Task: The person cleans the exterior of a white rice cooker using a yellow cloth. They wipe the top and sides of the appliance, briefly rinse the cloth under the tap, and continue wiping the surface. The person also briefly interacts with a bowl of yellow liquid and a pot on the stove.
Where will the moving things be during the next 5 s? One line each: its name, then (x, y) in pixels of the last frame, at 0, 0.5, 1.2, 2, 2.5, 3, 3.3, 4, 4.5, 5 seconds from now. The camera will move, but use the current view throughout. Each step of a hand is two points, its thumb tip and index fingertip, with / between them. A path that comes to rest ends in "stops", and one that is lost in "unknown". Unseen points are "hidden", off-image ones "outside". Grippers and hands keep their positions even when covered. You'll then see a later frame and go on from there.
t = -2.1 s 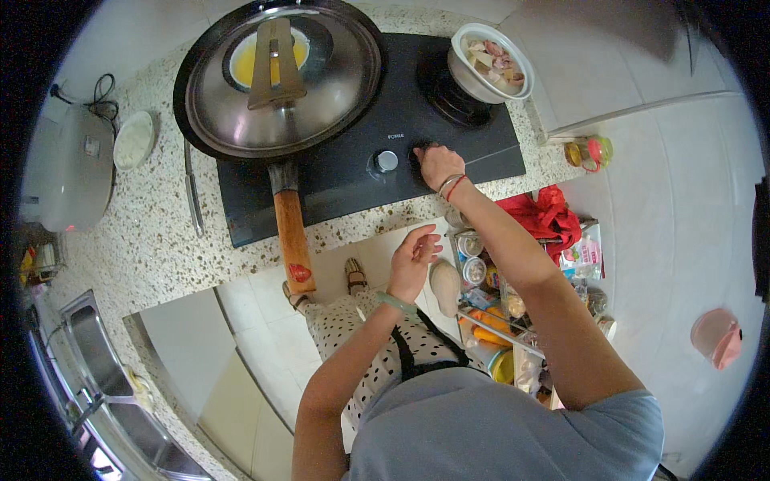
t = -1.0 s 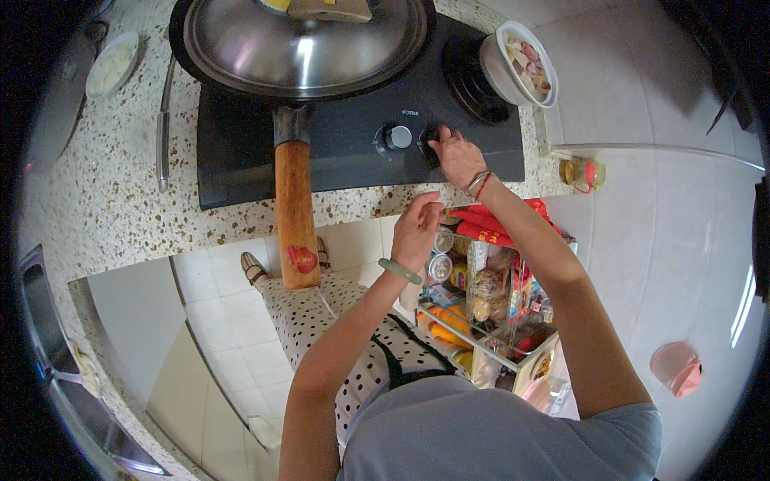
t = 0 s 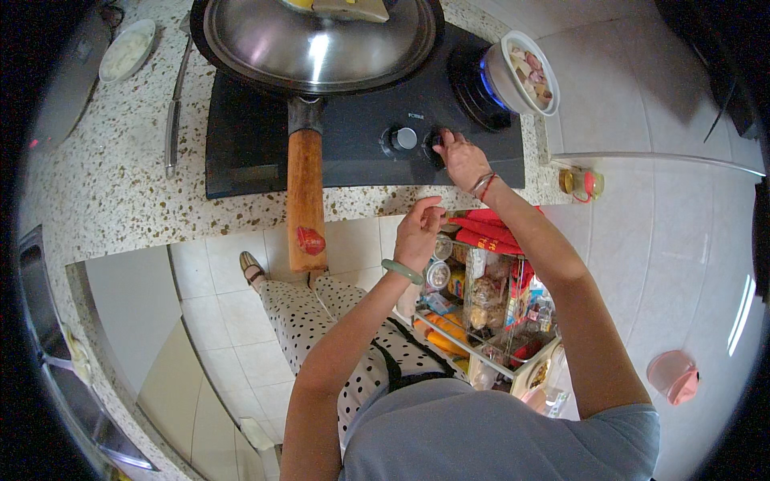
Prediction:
yellow and white cloth: (79, 358) (79, 358) (79, 358) (86, 341) (41, 308) hidden hidden hidden hidden hidden
left hand: (436, 213)/(439, 199) (422, 213)/(425, 202) (207, 288)/(212, 276) (77, 330)/(81, 325) unknown
right hand: (436, 147)/(446, 136) (439, 144)/(450, 127) (212, 274)/(212, 273) (69, 323)/(71, 305) (42, 285)/(40, 273) unknown

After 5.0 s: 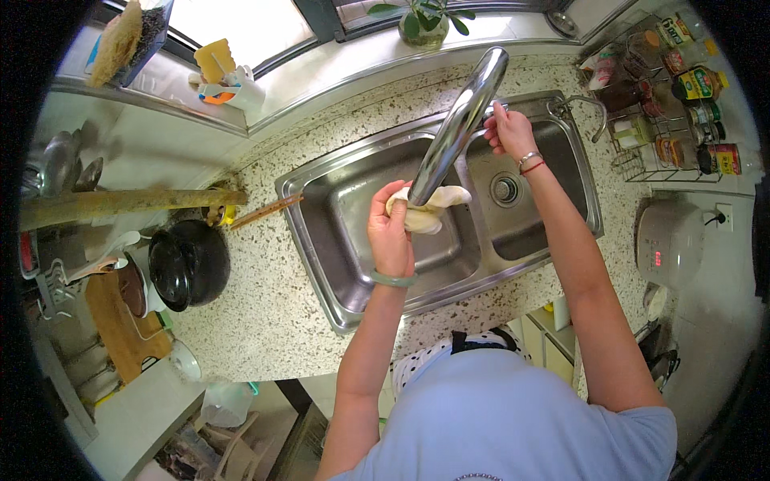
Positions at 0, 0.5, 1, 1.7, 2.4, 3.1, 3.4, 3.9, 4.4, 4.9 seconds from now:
yellow and white cloth: (423, 210) (414, 211) (419, 211) (415, 209) hidden hidden (417, 221) (419, 223) stops
left hand: (400, 196)/(399, 183) (397, 196)/(400, 181) (402, 196)/(405, 183) (396, 191)/(405, 185) (391, 190)/(407, 196) (388, 187)/(407, 194) (389, 186)/(411, 198) (388, 186)/(406, 198) (393, 186)/(413, 194) (392, 190)/(410, 192)
right hand: (495, 103)/(487, 127) (497, 103)/(489, 127) (501, 103)/(504, 124) (434, 187)/(434, 183) (392, 205)/(397, 209) (388, 195)/(391, 194) (394, 181)/(402, 185) (386, 196)/(394, 199) (394, 186)/(399, 178) (393, 196)/(400, 195)

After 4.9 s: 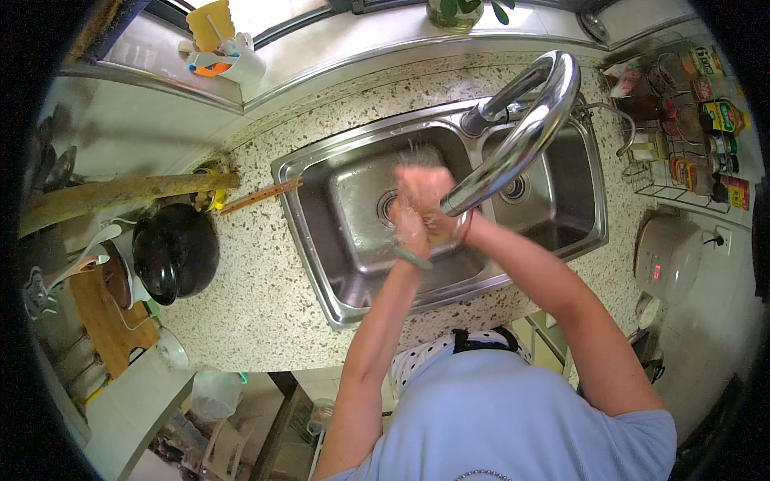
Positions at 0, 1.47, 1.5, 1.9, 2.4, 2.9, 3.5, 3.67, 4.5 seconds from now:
yellow and white cloth: (433, 226) hidden hidden (406, 213) (409, 199) (411, 184) (429, 216) (432, 214) hidden
left hand: (400, 181)/(419, 184) (395, 179)/(414, 183) (392, 179)/(412, 186) (382, 180)/(398, 189) (391, 184)/(409, 197) (394, 196)/(422, 196) (434, 210)/(453, 209) (432, 206)/(455, 206) (463, 222)/(455, 227)
right hand: (403, 189)/(410, 188) (401, 185)/(409, 192) (398, 189)/(404, 198) (403, 196)/(411, 199) (388, 197)/(401, 204) (417, 205)/(419, 198) (435, 193)/(429, 192) (448, 182)/(409, 187) (405, 185)/(391, 192)

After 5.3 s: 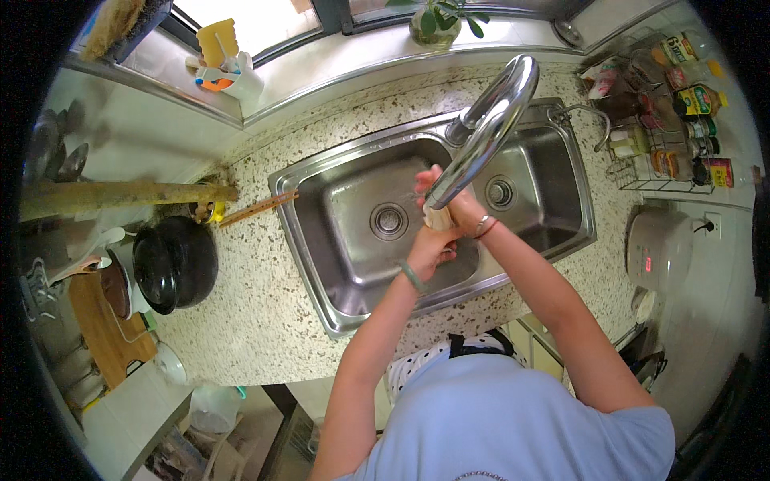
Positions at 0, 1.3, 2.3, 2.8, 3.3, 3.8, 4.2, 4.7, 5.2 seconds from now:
yellow and white cloth: (438, 216) hidden (552, 308) (615, 370) (624, 372) (645, 342) (643, 343) (654, 330) (649, 343)
left hand: (461, 231)/(455, 228) (451, 236)/(442, 232) (554, 287)/(554, 267) (627, 361)/(631, 353) (629, 356)/(635, 347) (653, 339)/(657, 331) (645, 321)/(644, 317) (665, 317)/(659, 318) (653, 332)/(645, 336)
right hand: (439, 169)/(429, 180) (417, 197)/(420, 221) (566, 305)/(569, 287) (615, 376)/(613, 367) (630, 389)/(627, 386) (635, 360)/(642, 352) (655, 352)/(653, 346) (656, 342)/(654, 335) (655, 348)/(660, 343)

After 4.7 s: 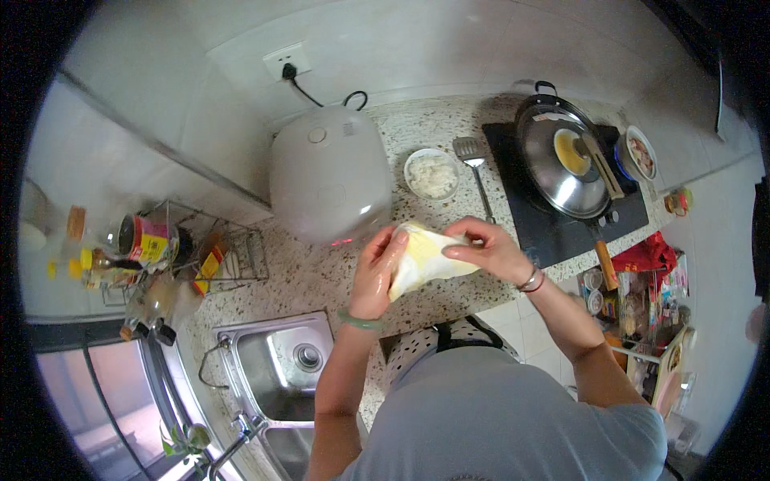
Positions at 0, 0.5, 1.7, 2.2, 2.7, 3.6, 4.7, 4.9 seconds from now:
yellow and white cloth: (426, 256) (458, 243) (572, 258) (556, 252) (521, 215) (347, 169) (353, 177) (326, 157)
left hand: (403, 237)/(412, 233) (438, 238)/(454, 227) (573, 228)/(585, 229) (556, 232)/(564, 227) (488, 229)/(475, 201) (382, 231)/(395, 208) (412, 246)/(414, 226) (381, 226)/(388, 206)
right hand: (450, 248)/(444, 236) (464, 243)/(464, 214) (582, 209)/(580, 197) (562, 200)/(559, 184) (523, 211)/(509, 186) (378, 195)/(352, 174) (373, 199)/(351, 182) (350, 180)/(328, 165)

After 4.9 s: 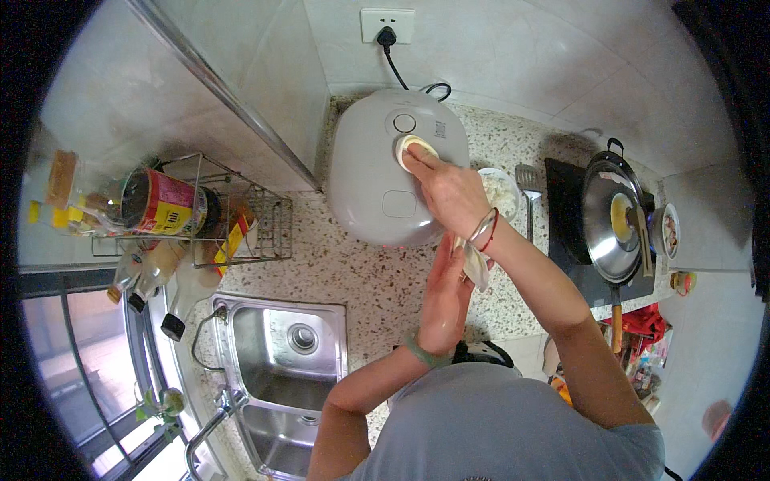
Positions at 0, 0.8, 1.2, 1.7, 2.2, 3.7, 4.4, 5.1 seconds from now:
yellow and white cloth: (413, 152) (431, 185) (448, 144) (489, 161) (476, 187) (455, 199) (461, 166) (436, 219)
left hand: (458, 251)/(463, 227) (440, 200)/(424, 166) (456, 165)/(442, 137) (495, 174)/(488, 148) (496, 265)/(494, 242) (452, 307)/(442, 288) (435, 269)/(423, 255) (436, 287)/(430, 278)
right hand: (429, 185)/(411, 161) (377, 130)/(361, 128) (402, 103)/(381, 98) (445, 108)/(427, 99) (479, 189)/(474, 163) (449, 221)/(455, 196) (448, 199)/(460, 169) (428, 237)/(435, 213)

